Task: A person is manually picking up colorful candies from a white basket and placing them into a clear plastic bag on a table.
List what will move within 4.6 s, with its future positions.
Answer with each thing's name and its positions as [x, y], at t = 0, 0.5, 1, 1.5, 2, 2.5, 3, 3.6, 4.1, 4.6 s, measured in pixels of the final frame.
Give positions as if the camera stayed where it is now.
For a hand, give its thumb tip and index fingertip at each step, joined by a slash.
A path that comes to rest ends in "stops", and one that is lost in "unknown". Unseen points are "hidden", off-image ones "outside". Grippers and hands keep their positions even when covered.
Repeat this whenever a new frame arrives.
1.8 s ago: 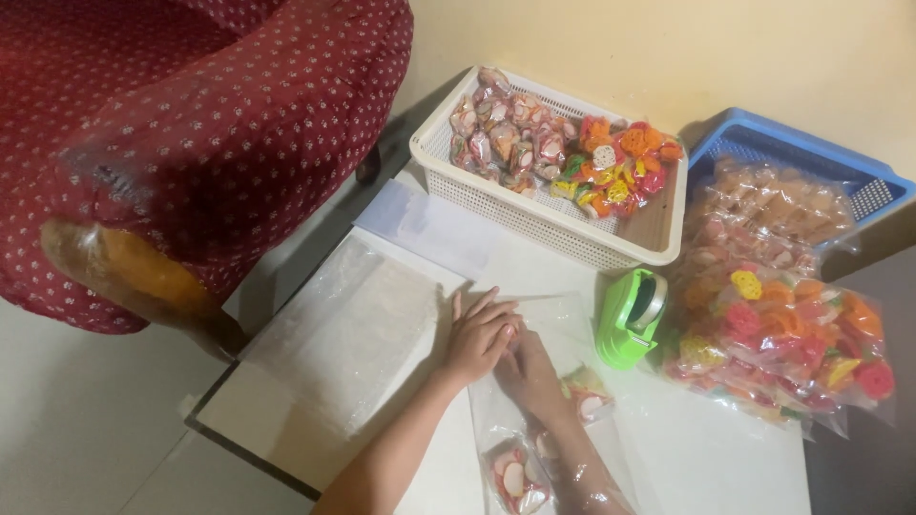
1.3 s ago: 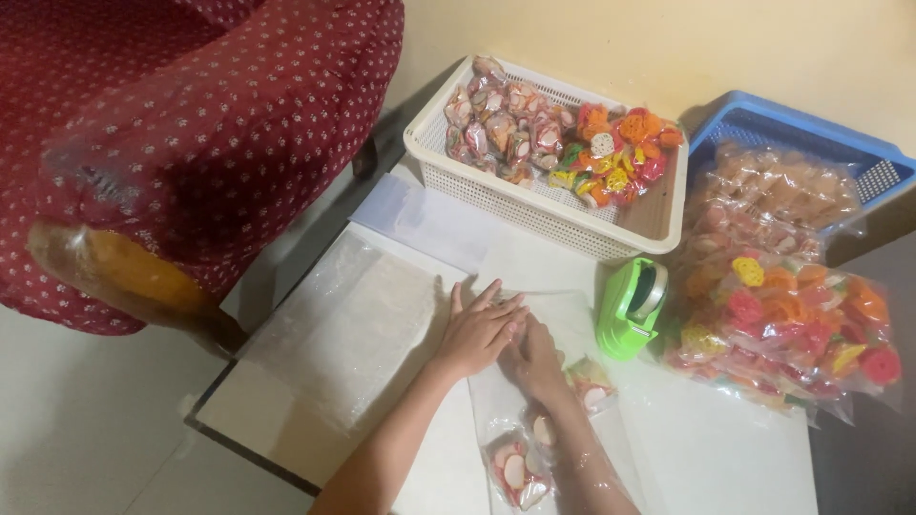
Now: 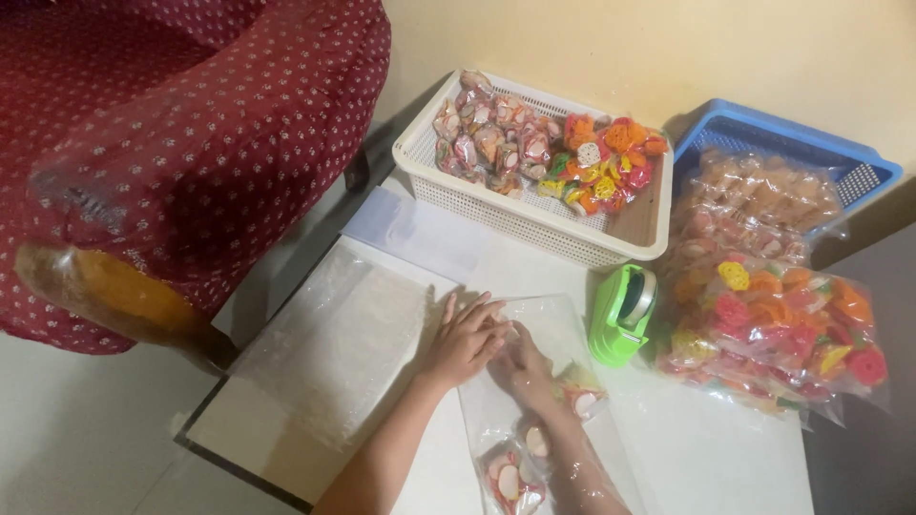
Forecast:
small pink-white candy packet: [581, 395] [581, 395] [571, 383] [529, 341] [520, 335] [514, 344] [516, 348] hidden hidden hidden
small pink-white candy packet: [537, 441] [537, 441] [537, 441] [537, 441] [537, 441] [537, 441] [537, 441] [548, 415] [539, 340] [536, 334]
left hand: [504, 337]/[511, 327] [497, 335]/[504, 328] [494, 331]/[505, 334] [494, 330]/[504, 330] [505, 331]/[515, 322] [517, 334]/[530, 322] [518, 333]/[534, 321] [522, 335]/[532, 324] [519, 333]/[530, 320] [520, 335]/[537, 316]
right hand: [494, 349]/[500, 328] [493, 362]/[504, 330] [519, 402]/[528, 359] [519, 339]/[541, 339] [508, 333]/[522, 325] [500, 339]/[507, 313] [519, 358]/[529, 324] [549, 420]/[543, 407] [530, 350]/[543, 334] [540, 348]/[539, 334]

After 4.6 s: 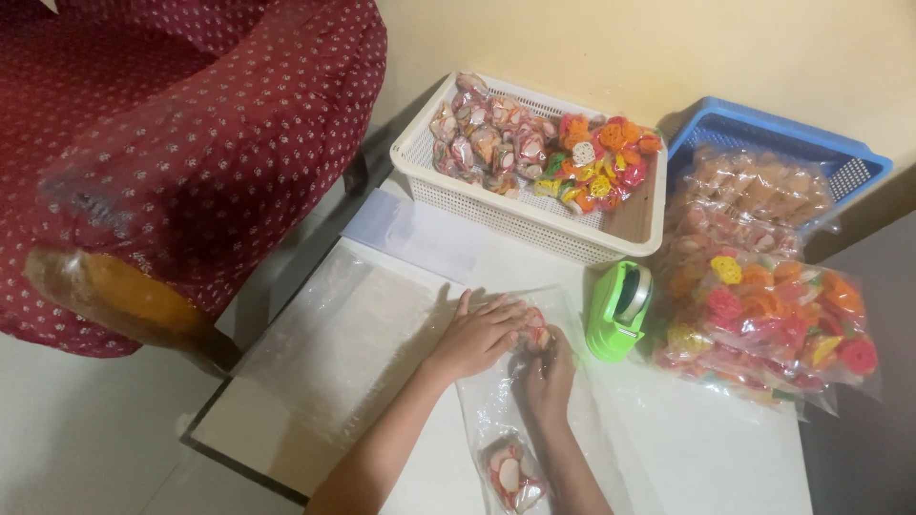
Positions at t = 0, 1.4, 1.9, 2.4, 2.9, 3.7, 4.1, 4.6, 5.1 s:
small pink-white candy packet: [531, 328] [532, 313] [532, 312] [530, 310] [530, 308] [532, 311] [527, 309] hidden hidden
small pink-white candy packet: [511, 473] [511, 473] [546, 414] [558, 343] [555, 313] [554, 313] [549, 307] [541, 301] [537, 297]
left hand: [516, 330]/[534, 312] [535, 324]/[544, 316] [532, 323]/[544, 315] [534, 322]/[544, 317] [534, 321]/[546, 313] [536, 325]/[552, 312] [522, 326]/[541, 312] [520, 334]/[531, 309] [518, 330]/[530, 317]
right hand: [536, 343]/[535, 329] [513, 408]/[518, 416] [541, 399]/[558, 408] [559, 347]/[576, 336] [542, 339]/[557, 321] [529, 353]/[536, 341] [509, 361]/[515, 358] [485, 360]/[474, 337] [483, 374]/[474, 368]

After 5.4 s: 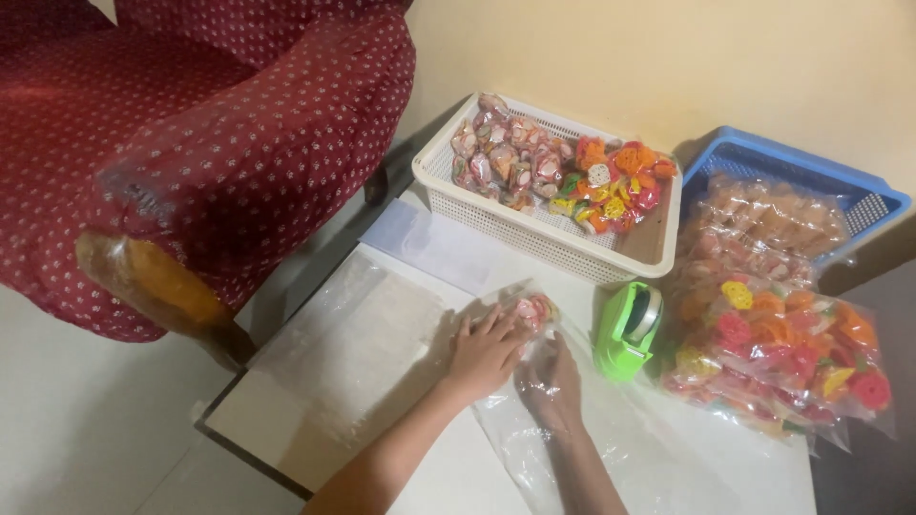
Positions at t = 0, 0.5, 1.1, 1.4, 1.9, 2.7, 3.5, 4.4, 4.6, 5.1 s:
long clear plastic bag: [561, 415] [556, 409] [555, 403] [556, 396] [567, 404] [530, 385] [530, 385] [549, 391] stops
small pink-white candy packet: [534, 310] hidden hidden hidden hidden [489, 308] stops
small pink-white candy packet: hidden hidden hidden hidden hidden [519, 202] [524, 200] [706, 491] [654, 456] [643, 430]
left hand: [522, 349]/[531, 331] [524, 333]/[530, 307] [503, 334]/[522, 306] [506, 331]/[514, 303] [517, 324]/[517, 300] [502, 187]/[503, 196] [545, 171]/[544, 171] [649, 427]/[668, 403] stops
right hand: [520, 365]/[557, 331] [504, 373]/[506, 346] [627, 452]/[617, 425] [735, 423]/[656, 407] [764, 434]/[764, 439] [541, 215]/[540, 214] [513, 193]/[516, 177] [724, 481]/[736, 488] [665, 450]/[671, 460] [674, 452]/[664, 434]

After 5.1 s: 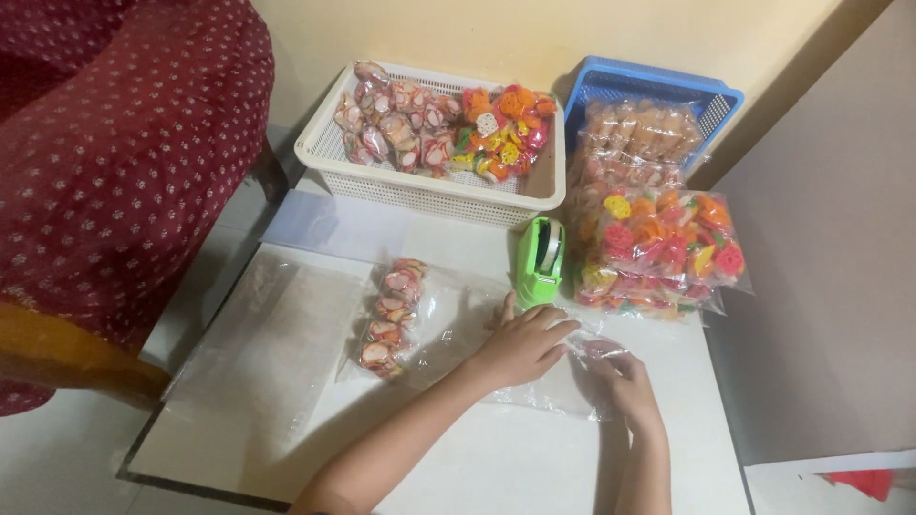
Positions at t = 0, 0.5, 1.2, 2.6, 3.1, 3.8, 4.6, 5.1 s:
long clear plastic bag: [490, 340] [486, 343] [461, 319] [493, 347] [488, 345] [495, 343] [473, 356] [473, 356]
small pink-white candy packet: [570, 352] [501, 323] stops
small pink-white candy packet: hidden hidden [441, 164] [665, 328] [569, 367] [505, 369] stops
left hand: [564, 348]/[576, 326] [546, 279]/[558, 264] [427, 184]/[433, 188] [538, 392]/[556, 326] [537, 394]/[560, 334] [539, 349]/[553, 308] [436, 165]/[442, 167] [449, 143]/[439, 157]
right hand: [598, 364]/[587, 350] [601, 250]/[597, 242] [435, 167]/[437, 152] [641, 337]/[685, 320] [565, 388]/[569, 353] [658, 328]/[660, 320] [453, 175]/[451, 171] [438, 187]/[439, 182]

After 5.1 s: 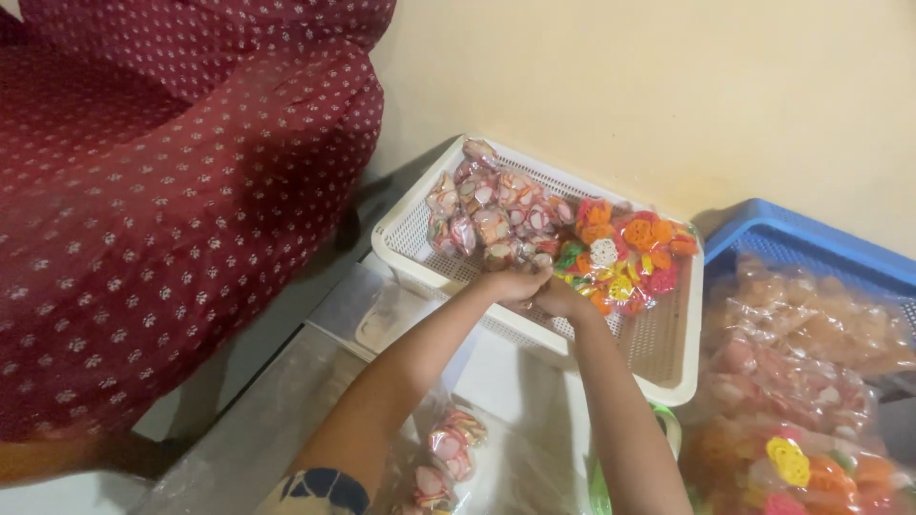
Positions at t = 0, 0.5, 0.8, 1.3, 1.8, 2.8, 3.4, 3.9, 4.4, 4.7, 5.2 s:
long clear plastic bag: [508, 475] [508, 475] [517, 489] [522, 485] [529, 510] [501, 497] [501, 497] outside outside stops
small pink-white candy packet: [535, 279] [647, 326] outside outside hidden hidden hidden [565, 514] stops
small pink-white candy packet: hidden hidden hidden hidden hidden [518, 262] [543, 253] outside outside outside outside
left hand: [552, 264]/[532, 266] [663, 424]/[673, 380] outside outside outside [500, 265]/[500, 253] [564, 254]/[544, 249] outside outside outside outside
right hand: [520, 296]/[522, 287] [652, 352]/[667, 316] outside outside outside [515, 268]/[527, 252] [527, 253]/[547, 233] outside/[777, 513] outside outside outside

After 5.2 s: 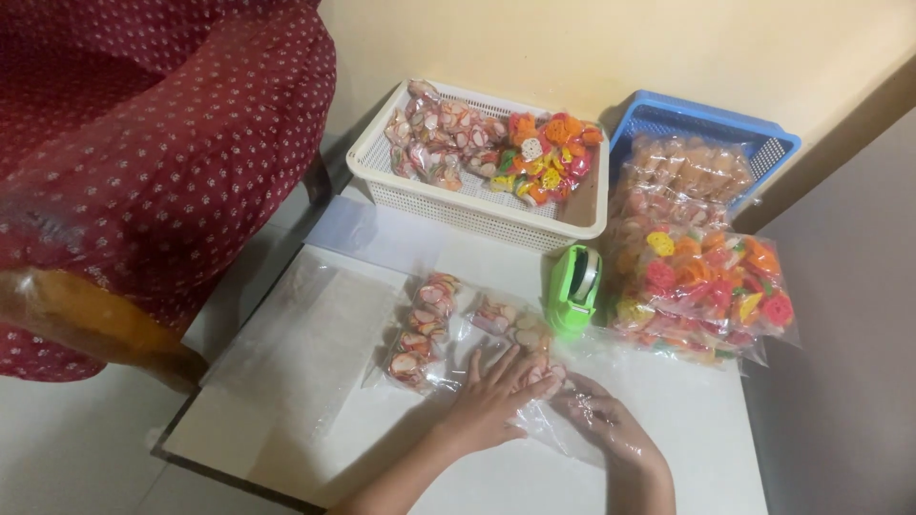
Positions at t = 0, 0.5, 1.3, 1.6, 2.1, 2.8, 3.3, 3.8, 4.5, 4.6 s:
long clear plastic bag: [508, 369] [517, 373] [477, 335] [477, 335] [477, 335] [504, 376] [504, 378] [504, 379] [507, 387] [506, 390]
small pink-white candy packet: [405, 369] [405, 369] [405, 369] [405, 369] [405, 369] [405, 369] [405, 369] [405, 369] [393, 354] hidden
small pink-white candy packet: [438, 293] [438, 293] [438, 293] [438, 293] [438, 293] [438, 293] [438, 293] [438, 293] [444, 293] [462, 289]
small pale candy packet: hidden hidden [457, 187] [457, 188] [488, 144] [694, 410] [592, 390] [558, 371] [548, 389] [548, 389]
left hand: [525, 431]/[553, 378] [531, 380]/[545, 340] [447, 171]/[439, 175] [460, 178]/[451, 188] [502, 171]/[500, 169] [515, 444]/[538, 368] [518, 442]/[540, 378] [517, 437]/[539, 378] [444, 345]/[445, 336] [453, 331]/[453, 319]
right hand: [575, 409]/[560, 403] [673, 366]/[664, 366] [455, 207]/[463, 187] [453, 213]/[463, 187] [480, 170]/[485, 149] [694, 399]/[709, 405] [603, 385]/[600, 381] [565, 399]/[566, 407] [533, 438]/[539, 406] [528, 457]/[539, 424]

